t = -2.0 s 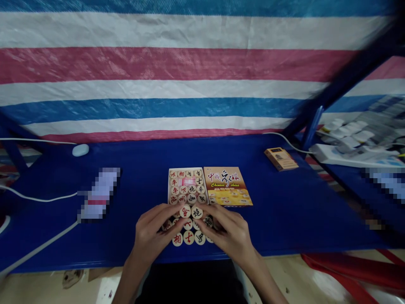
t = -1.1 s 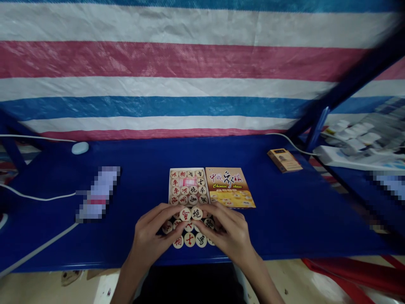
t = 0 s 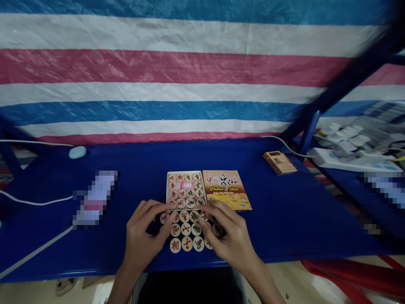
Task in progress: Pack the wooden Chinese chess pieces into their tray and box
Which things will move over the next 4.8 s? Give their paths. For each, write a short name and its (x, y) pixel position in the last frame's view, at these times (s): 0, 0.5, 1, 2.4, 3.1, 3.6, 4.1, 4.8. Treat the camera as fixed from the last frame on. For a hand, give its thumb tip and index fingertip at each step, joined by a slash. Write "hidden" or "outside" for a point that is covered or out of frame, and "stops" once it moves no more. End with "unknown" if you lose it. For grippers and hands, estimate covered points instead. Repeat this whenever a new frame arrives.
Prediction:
red elephant wooden chess piece: (180, 177) (180, 178) (178, 179) (183, 222) (183, 221) (176, 219) (174, 218) (174, 217)
black soldier wooden chess piece: (189, 177) (188, 178) (191, 179) (195, 221) (195, 221) (205, 215) stops
left hand: (172, 215)/(176, 207) (179, 181)/(178, 178) (180, 182)/(179, 175) (180, 228)/(184, 215) (180, 227)/(184, 214) (174, 227)/(177, 215) (170, 224)/(175, 210) (169, 182)/(170, 181)
right hand: (204, 220)/(197, 209) (191, 180)/(190, 177) (194, 183)/(194, 177) (195, 230)/(195, 214) (199, 229)/(194, 214) (205, 224)/(205, 211) (210, 227)/(207, 212) (203, 186)/(200, 182)

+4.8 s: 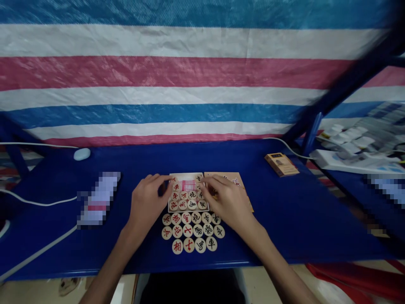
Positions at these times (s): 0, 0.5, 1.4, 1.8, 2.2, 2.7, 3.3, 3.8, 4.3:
red soldier wooden chess piece: (173, 180) (174, 182) (176, 182) (180, 181) (187, 218) (184, 220) (183, 218) (164, 222) (167, 218)
black soldier wooden chess piece: (199, 179) (197, 180) (196, 181) (199, 180) (200, 217) (196, 218) (194, 214) (221, 222) (217, 219)
left hand: (171, 184)/(172, 183) (176, 182)/(176, 181) (181, 182)/(177, 179) (181, 187)/(181, 179) (183, 224)/(186, 211) (183, 228)/(184, 215) (182, 225)/(182, 212) (162, 226)/(161, 217) (160, 226)/(162, 214)
right hand: (205, 188)/(201, 184) (196, 184)/(193, 179) (192, 184)/(194, 181) (201, 188)/(199, 176) (204, 226)/(199, 209) (200, 228)/(196, 212) (201, 223)/(194, 207) (224, 229)/(221, 214) (226, 229)/(223, 213)

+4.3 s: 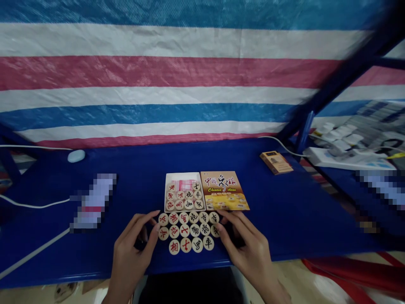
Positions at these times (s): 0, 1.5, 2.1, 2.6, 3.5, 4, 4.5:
red soldier wooden chess piece: (180, 195) (180, 195) (179, 190) (166, 209) (181, 227) (180, 231) (184, 232)
black cannon wooden chess piece: (189, 194) (189, 194) (189, 191) (211, 204) (193, 225) (196, 231) (195, 231)
left hand: (156, 226)/(158, 214) (177, 194)/(176, 189) (180, 194)/(178, 190) (165, 213)/(163, 204) (177, 233)/(179, 222) (176, 238)/(178, 227) (179, 238)/(185, 228)
right hand: (223, 227)/(219, 211) (196, 193)/(192, 188) (190, 194)/(187, 187) (213, 211)/(210, 198) (199, 230)/(192, 216) (202, 238)/(197, 224) (203, 238)/(195, 225)

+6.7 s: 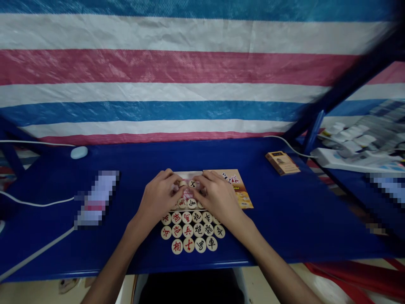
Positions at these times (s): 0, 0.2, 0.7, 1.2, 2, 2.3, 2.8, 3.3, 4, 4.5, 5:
red chariot wooden chess piece: (182, 184) (180, 183) (156, 209) (159, 203) (161, 212) (175, 215) (177, 214) (174, 211) (184, 220) stops
black advisor wooden chess piece: (193, 183) (198, 181) (211, 206) (204, 212) (201, 214) (198, 216) stops
left hand: (184, 186)/(182, 187) (181, 185)/(183, 179) (163, 209)/(166, 198) (165, 209)/(165, 195) (167, 214)/(166, 196) (178, 220)/(181, 201) (179, 219)/(182, 199) (177, 218)/(173, 205) (183, 226)/(188, 208) (181, 226)/(189, 209) (182, 225)/(187, 213)
right hand: (194, 186)/(194, 181) (200, 185)/(197, 177) (212, 215)/(211, 202) (205, 219)/(205, 207) (203, 221)/(200, 206) (199, 224)/(197, 210) (199, 226)/(196, 211) (198, 223)/(197, 209) (197, 231)/(197, 213) (196, 229)/(196, 213) (197, 227)/(197, 211)

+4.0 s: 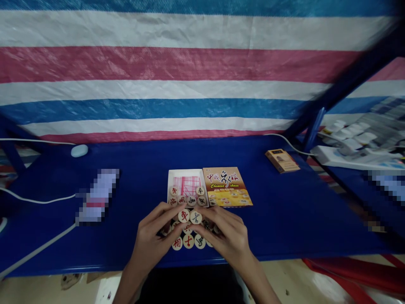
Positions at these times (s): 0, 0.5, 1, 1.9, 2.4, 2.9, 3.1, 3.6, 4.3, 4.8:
red chariot wooden chess piece: (184, 216) (184, 217) (185, 216) (184, 214) (184, 214) (164, 231) (175, 230) stops
black advisor wooden chess piece: (196, 217) (196, 216) (197, 215) (196, 214) (196, 213) (216, 230) (213, 230) (210, 227) stops
left hand: (182, 223)/(187, 205) (180, 223)/(188, 206) (182, 222)/(187, 210) (181, 220)/(184, 208) (181, 219)/(182, 209) (159, 238)/(162, 226) (168, 238)/(174, 225) (168, 238)/(175, 223) (161, 224)/(166, 217) (181, 198)/(181, 197)
right hand: (196, 227)/(196, 210) (196, 226)/(196, 210) (196, 223)/(197, 208) (199, 222)/(197, 208) (198, 222)/(197, 209) (221, 238)/(217, 223) (219, 239)/(213, 223) (220, 240)/(212, 228) (223, 220)/(217, 216) (195, 201)/(196, 197)

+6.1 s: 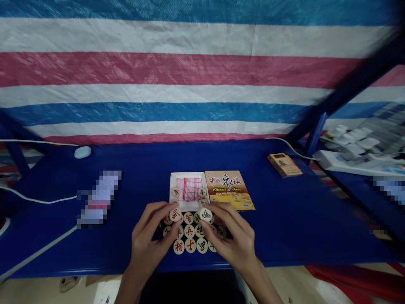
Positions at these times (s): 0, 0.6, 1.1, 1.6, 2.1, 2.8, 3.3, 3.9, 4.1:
red horse wooden chess piece: (175, 215) (184, 217) (185, 215) (184, 217) (185, 217) (184, 217) (184, 217) (184, 223) (185, 221)
black horse wooden chess piece: (206, 215) (197, 216) (197, 215) (198, 216) (198, 216) (197, 217) (197, 216) (197, 221) (197, 220)
left hand: (174, 219)/(176, 205) (182, 224)/(191, 209) (182, 222)/(188, 209) (182, 224)/(186, 212) (182, 224)/(184, 208) (181, 225)/(185, 212) (181, 223)/(183, 209) (181, 227)/(184, 215) (181, 226)/(185, 214)
right hand: (207, 222)/(205, 206) (200, 226)/(194, 208) (200, 224)/(192, 205) (200, 227)/(196, 208) (202, 227)/(197, 209) (201, 229)/(195, 210) (201, 228)/(197, 209) (202, 230)/(199, 213) (201, 230)/(197, 213)

